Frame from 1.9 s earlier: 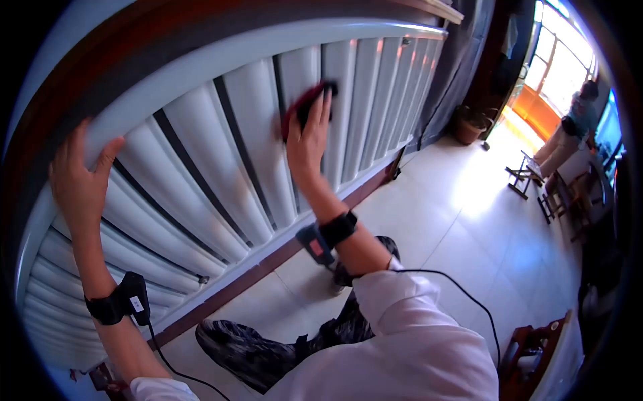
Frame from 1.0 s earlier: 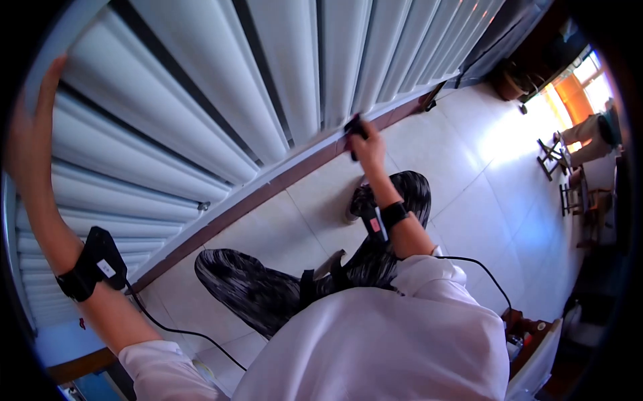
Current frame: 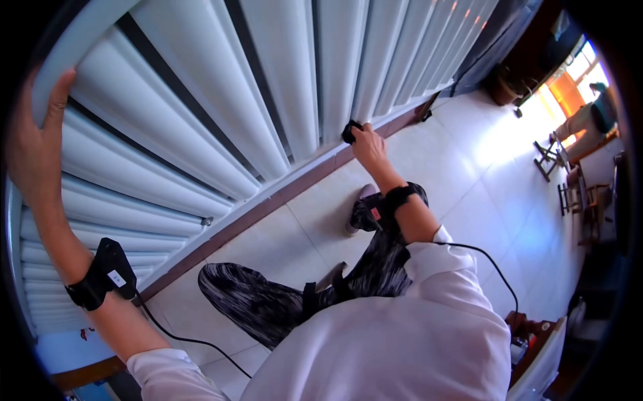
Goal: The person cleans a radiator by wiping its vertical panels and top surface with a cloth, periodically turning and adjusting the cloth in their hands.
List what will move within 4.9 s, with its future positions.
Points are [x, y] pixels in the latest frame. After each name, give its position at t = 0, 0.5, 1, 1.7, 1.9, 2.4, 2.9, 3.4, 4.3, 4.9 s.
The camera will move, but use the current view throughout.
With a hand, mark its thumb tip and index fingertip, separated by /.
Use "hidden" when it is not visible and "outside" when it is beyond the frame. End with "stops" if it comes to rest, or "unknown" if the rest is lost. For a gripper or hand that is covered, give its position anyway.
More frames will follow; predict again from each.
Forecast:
black and pink cloth: [351, 131] [359, 139] [352, 159] [262, 34] [293, 118] [301, 121] [277, 31] [309, 162] [254, 144] [341, 157]
right hand: [358, 139]/[354, 131] [359, 139]/[364, 125] [349, 153]/[347, 142] [259, 63]/[251, 32] [287, 143]/[279, 125] [300, 140]/[302, 118] [273, 63]/[255, 35] [308, 179]/[303, 165] [256, 164]/[245, 158] [343, 169]/[348, 153]

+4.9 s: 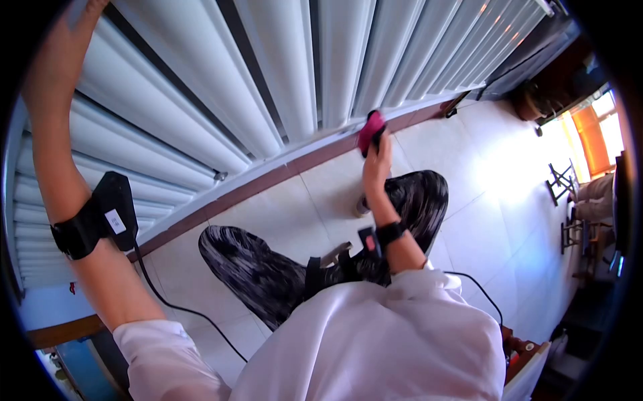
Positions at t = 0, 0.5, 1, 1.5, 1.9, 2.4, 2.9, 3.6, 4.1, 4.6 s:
black and pink cloth: [372, 131] [278, 175] [276, 173] [310, 189] [299, 196] [288, 204] [291, 214] [317, 206] [300, 202] [296, 205]
right hand: [372, 145]/[380, 129] [282, 184]/[279, 163] [279, 179]/[283, 157] [338, 179]/[310, 171] [319, 181]/[296, 184] [332, 190]/[325, 194] [303, 223]/[297, 209] [338, 182]/[320, 193] [343, 182]/[343, 178] [344, 191]/[341, 181]

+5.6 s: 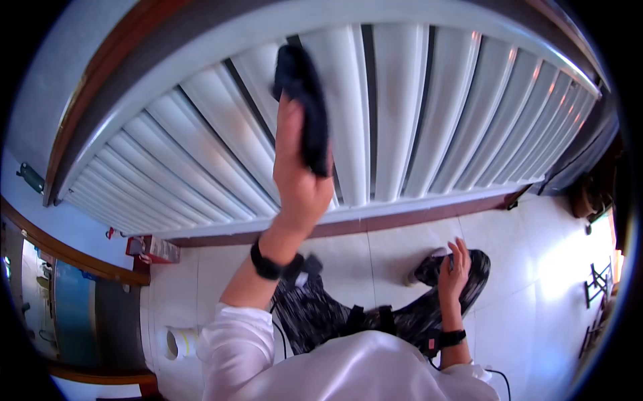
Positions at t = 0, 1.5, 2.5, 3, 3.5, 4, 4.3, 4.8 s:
black and pink cloth: [304, 105] [397, 189] [415, 190] [419, 49] [400, 194] [346, 170] [297, 62] [348, 208]
left hand: [325, 141]/[294, 105] [387, 201]/[405, 199] [406, 205]/[421, 198] [427, 88]/[446, 67] [387, 210]/[400, 202] [347, 189]/[351, 184] [305, 77]/[336, 67] [345, 221]/[352, 218]
right hand: [450, 259]/[452, 245] [468, 262]/[484, 250] [469, 262]/[484, 250] [468, 261]/[482, 249] [468, 261]/[482, 249] [467, 261]/[482, 250] [461, 255]/[475, 243] [462, 256]/[477, 244]

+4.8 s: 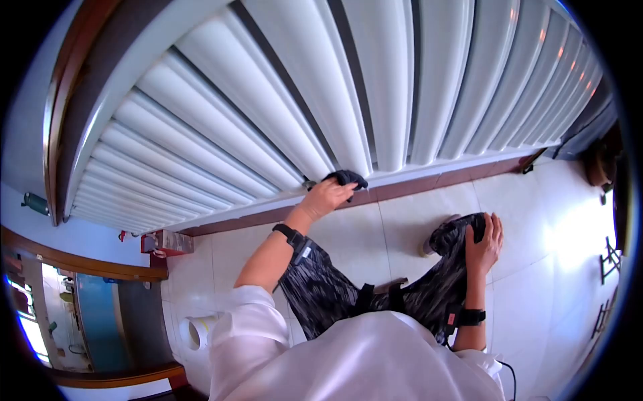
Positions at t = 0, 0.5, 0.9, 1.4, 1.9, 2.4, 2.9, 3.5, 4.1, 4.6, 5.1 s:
black and pink cloth: [347, 180] [232, 60] [315, 163] [247, 97] [284, 149] [286, 157] [218, 127] [255, 164] [261, 164] [216, 128] [241, 148]
left hand: [344, 195]/[351, 191] [242, 83]/[253, 67] [312, 180]/[321, 172] [258, 120]/[255, 116] [301, 163]/[300, 152] [305, 169]/[300, 160] [245, 127]/[237, 120] [270, 170]/[268, 162] [280, 170]/[280, 155] [230, 135]/[206, 127] [255, 150]/[248, 136]

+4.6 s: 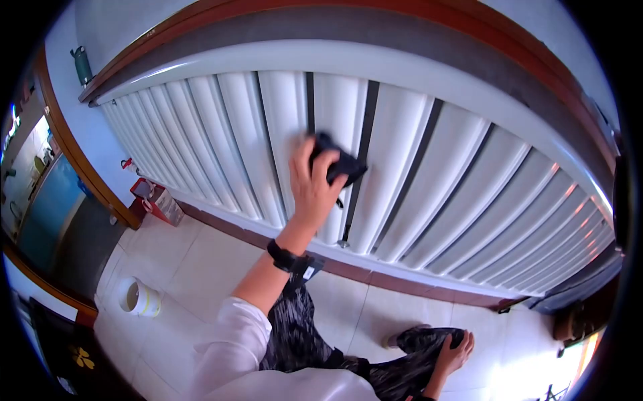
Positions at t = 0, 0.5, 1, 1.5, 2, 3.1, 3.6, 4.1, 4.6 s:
black and pink cloth: [337, 160] [332, 186] [326, 219] [287, 159] [301, 230] [337, 154] [327, 208] [331, 244] [282, 149]
left hand: [338, 172]/[335, 154] [339, 195]/[350, 183] [327, 220]/[319, 208] [302, 156]/[273, 142] [306, 229]/[288, 220] [355, 182]/[361, 155] [343, 222]/[340, 205] [330, 241]/[315, 228] [300, 163]/[302, 140]

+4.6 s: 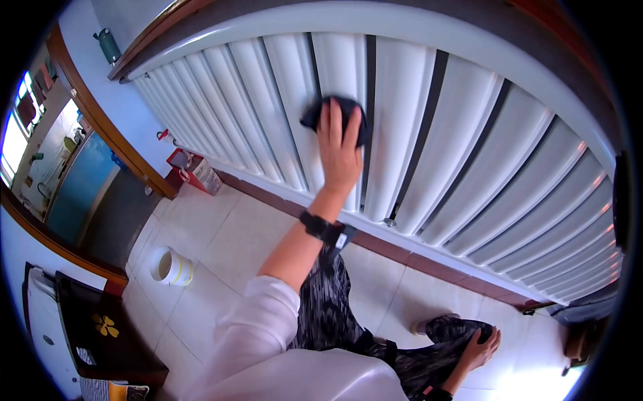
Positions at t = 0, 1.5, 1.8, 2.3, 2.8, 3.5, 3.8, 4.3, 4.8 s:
black and pink cloth: [336, 118] [344, 182] [342, 167] [344, 180] [343, 184] [313, 152] [290, 71] [323, 190] [354, 178]
left hand: [354, 135]/[359, 110] [358, 190]/[337, 168] [356, 175]/[335, 153] [356, 180]/[330, 165] [353, 181]/[330, 169] [311, 150]/[288, 138] [299, 68]/[269, 52] [327, 185]/[304, 176] [361, 177]/[333, 164]

